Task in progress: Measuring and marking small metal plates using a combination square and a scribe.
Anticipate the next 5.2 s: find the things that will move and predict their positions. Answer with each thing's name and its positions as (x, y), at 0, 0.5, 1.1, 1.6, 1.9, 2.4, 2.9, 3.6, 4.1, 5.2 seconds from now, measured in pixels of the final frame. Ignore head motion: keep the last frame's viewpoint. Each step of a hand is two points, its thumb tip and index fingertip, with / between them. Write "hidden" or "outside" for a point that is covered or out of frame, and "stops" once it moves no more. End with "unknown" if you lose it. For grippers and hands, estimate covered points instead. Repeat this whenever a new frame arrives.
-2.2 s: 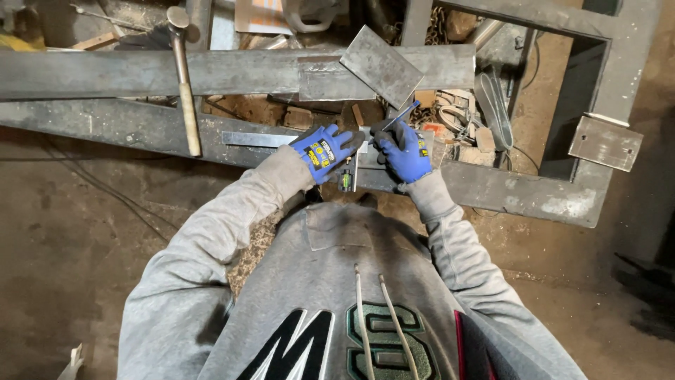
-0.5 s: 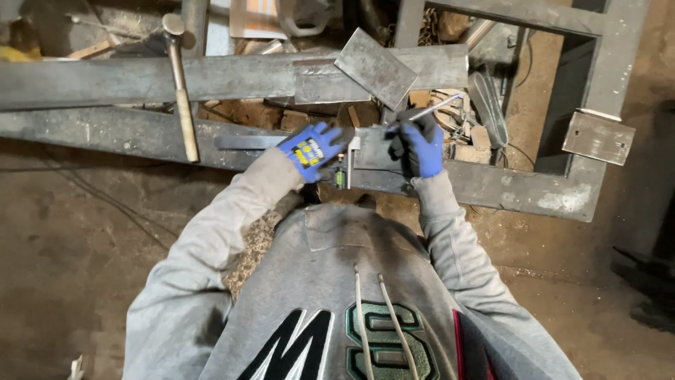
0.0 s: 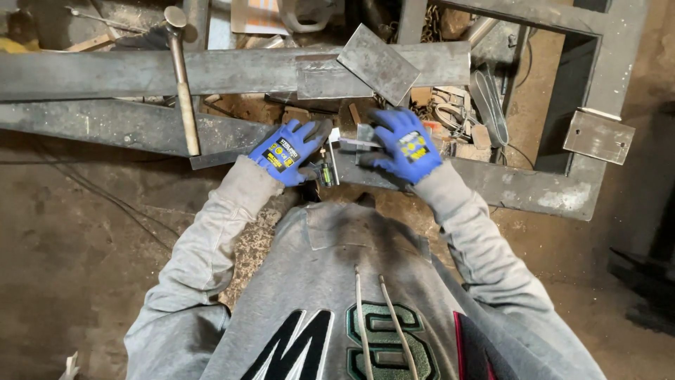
combination square: (245, 155) (237, 160) (271, 151) (283, 139) (287, 136) stops
blue scribe pen: (361, 142) (377, 109) (465, 153) (446, 133) (418, 137) (412, 138) (408, 128) (405, 125) (410, 126) (407, 119)
small rectangular steel plate: (388, 146) (407, 131) (401, 148) stops
left hand: (311, 178)/(323, 131) (305, 181)/(315, 137) (338, 178)/(354, 134) (333, 175)/(358, 141) (336, 178)/(366, 136) (340, 169)/(370, 134) stops
right hand: (369, 155)/(377, 129) (385, 138)/(398, 119) (442, 162)/(447, 177) (419, 133)/(409, 126) (405, 135)/(396, 133) (394, 147)/(391, 138) (393, 140)/(387, 137) (387, 142)/(385, 137) (389, 141)/(388, 132) (383, 139)/(383, 131)

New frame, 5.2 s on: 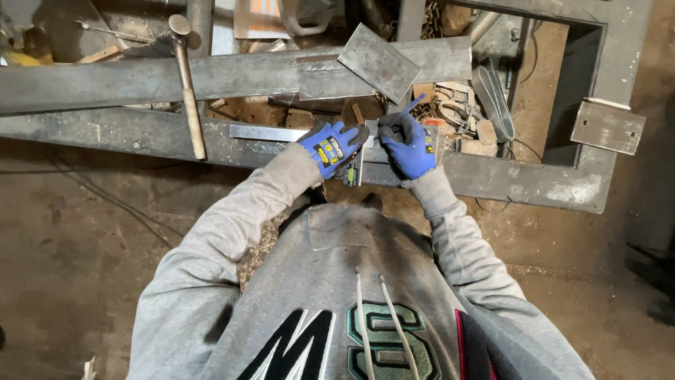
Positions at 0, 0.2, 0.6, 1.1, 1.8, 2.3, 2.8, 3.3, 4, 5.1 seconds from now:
combination square: (288, 135) (289, 135) (289, 136) (291, 135) (245, 151) (241, 158) (286, 140) (299, 128) (291, 134) (287, 141)
blue scribe pen: (404, 114) (406, 125) (408, 123) (407, 122) (393, 144) (413, 113) (446, 112) (422, 132) (413, 138) (406, 144)
small rectangular steel plate: (397, 142) (397, 142) (397, 142) (397, 142) (399, 145) (407, 118) (396, 75) stops
left hand: (343, 164)/(367, 131) (343, 163)/(369, 128) (342, 164)/(369, 130) (345, 158)/(367, 128) (311, 176)/(327, 121) (310, 181)/(322, 133) (343, 176)/(362, 145) (340, 172)/(378, 141) (335, 175)/(367, 137) (333, 180)/(364, 142)
right hand: (381, 135)/(381, 127) (382, 139)/(387, 124) (385, 138)/(386, 132) (384, 143)/(385, 134) (393, 175)/(406, 138) (405, 147)/(423, 102) (436, 120)/(431, 133) (408, 137)/(399, 131) (396, 159)/(401, 140) (394, 149)/(390, 140)

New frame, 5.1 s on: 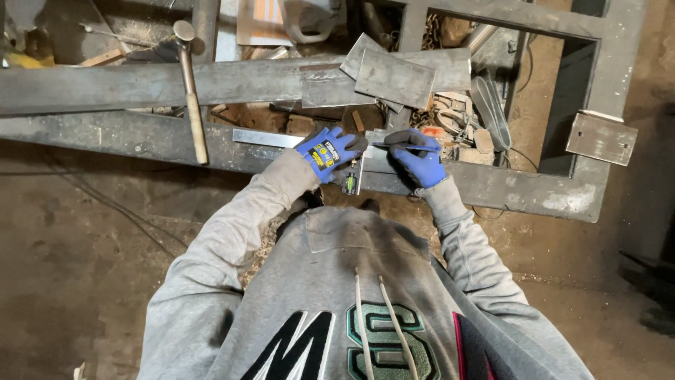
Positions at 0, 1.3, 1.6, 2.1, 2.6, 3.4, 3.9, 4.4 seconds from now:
combination square: (289, 141) (290, 143) (291, 141) (292, 142) (294, 141) (293, 141) (290, 141) (264, 150)
blue scribe pen: (407, 147) (408, 139) (406, 136) (408, 137) (407, 137) (407, 137) (407, 135) (415, 128)
left hand: (334, 181)/(366, 145) (337, 182)/(368, 142) (338, 179)/(368, 144) (340, 176)/(370, 144) (341, 175)/(372, 142) (338, 176)/(369, 143) (337, 177)/(368, 145) (326, 179)/(348, 136)
right hand: (395, 152)/(392, 142) (391, 148)/(389, 144) (391, 147)/(391, 142) (391, 145)/(391, 140) (391, 149)/(390, 143) (390, 149)/(389, 142) (389, 145)/(390, 137) (395, 150)/(399, 126)

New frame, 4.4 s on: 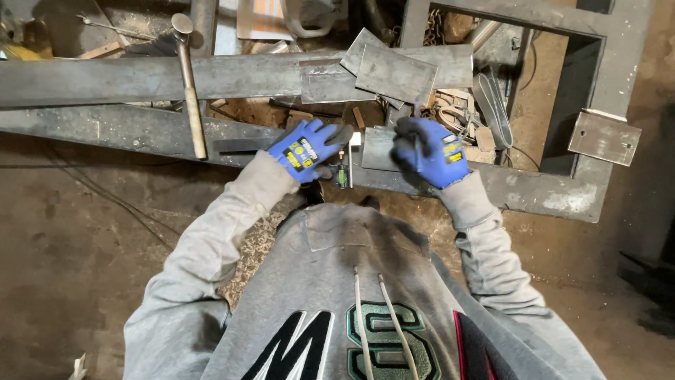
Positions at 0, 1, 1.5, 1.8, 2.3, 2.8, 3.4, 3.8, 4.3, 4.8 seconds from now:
combination square: (264, 145) (259, 151) (270, 136) (278, 133) (289, 125) stops
blue scribe pen: (417, 125) (467, 137) (430, 150) (418, 153) (430, 149) (408, 151) (406, 150) (405, 149) (408, 143) (408, 135)
small rectangular steel plate: (397, 150) (412, 136) (403, 138) (396, 149) stops
left hand: (326, 175)/(349, 132) (324, 178)/(339, 136) (330, 171)/(353, 129) (327, 168)/(357, 134) (329, 172)/(363, 136) stops
right hand: (397, 147)/(401, 123) (446, 137)/(456, 130) (407, 172)/(422, 142) (405, 181)/(411, 151) (426, 142)/(407, 128) (394, 154)/(393, 145) (391, 155)/(389, 145) (388, 153)/(388, 145) (388, 148)/(387, 144) (391, 143)/(390, 135)

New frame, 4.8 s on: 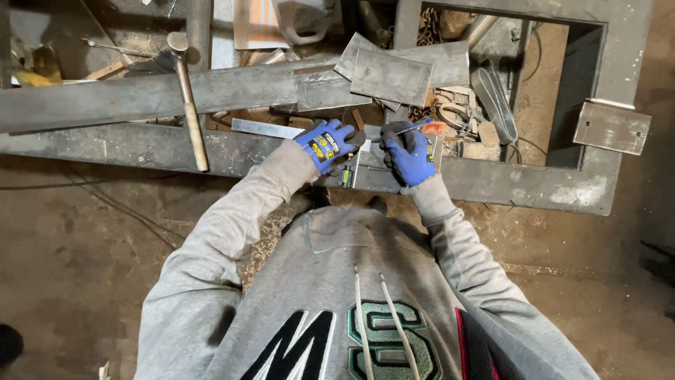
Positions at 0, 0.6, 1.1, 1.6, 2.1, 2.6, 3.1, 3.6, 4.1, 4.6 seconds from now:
combination square: (288, 132) (289, 132) (290, 132) (288, 132) (286, 132) (288, 132) (252, 137) (246, 151) (249, 158) (273, 147)
blue scribe pen: (404, 131) (404, 131) (404, 133) (400, 130) (400, 126) (397, 126) (425, 140) (399, 149) (413, 125) (460, 117)
small rectangular steel plate: (397, 150) (397, 150) (397, 150) (397, 150) (397, 150) (397, 150) (400, 148) (407, 146) (404, 128) (378, 95)
left hand: (330, 172)/(362, 139) (331, 170)/(363, 142) (328, 164)/(363, 141) (329, 163)/(363, 141) (331, 169)/(361, 142) (328, 167)/(359, 142) (311, 169)/(340, 122) (307, 181)/(329, 135) (312, 182)/(330, 133) (323, 181)/(350, 153)
right hand: (388, 140)/(386, 133) (389, 141)/(388, 132) (385, 145)/(384, 133) (381, 145)/(381, 134) (382, 136)/(382, 129) (381, 140)/(380, 130) (427, 149)/(430, 139) (411, 175)/(417, 141) (412, 162)/(426, 120) (436, 119)/(428, 122)

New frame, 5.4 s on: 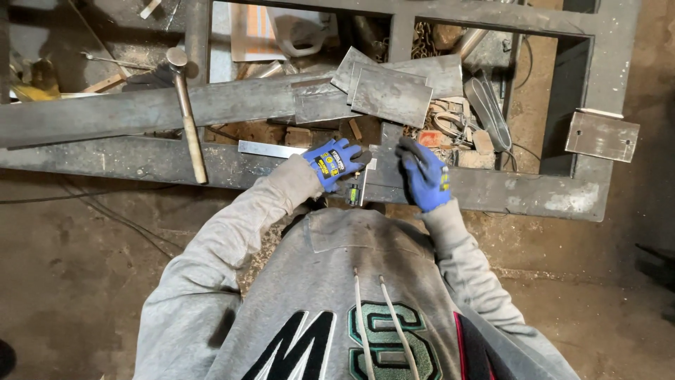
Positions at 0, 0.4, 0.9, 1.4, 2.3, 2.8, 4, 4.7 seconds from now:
blue scribe pen: (420, 160) (419, 158) (425, 168) (415, 156) (413, 149) (411, 145) (406, 140) (407, 135)
left hand: (333, 188)/(362, 166) (336, 188)/(362, 162) (332, 181)/(358, 154) (339, 186)/(358, 159) stops
right hand: (409, 156)/(402, 145) (394, 190)/(414, 150) (392, 179)/(417, 141) (398, 153)/(395, 145) (392, 153)/(389, 148) (390, 152)/(386, 147) (389, 148)/(387, 143) (386, 147)/(386, 139)

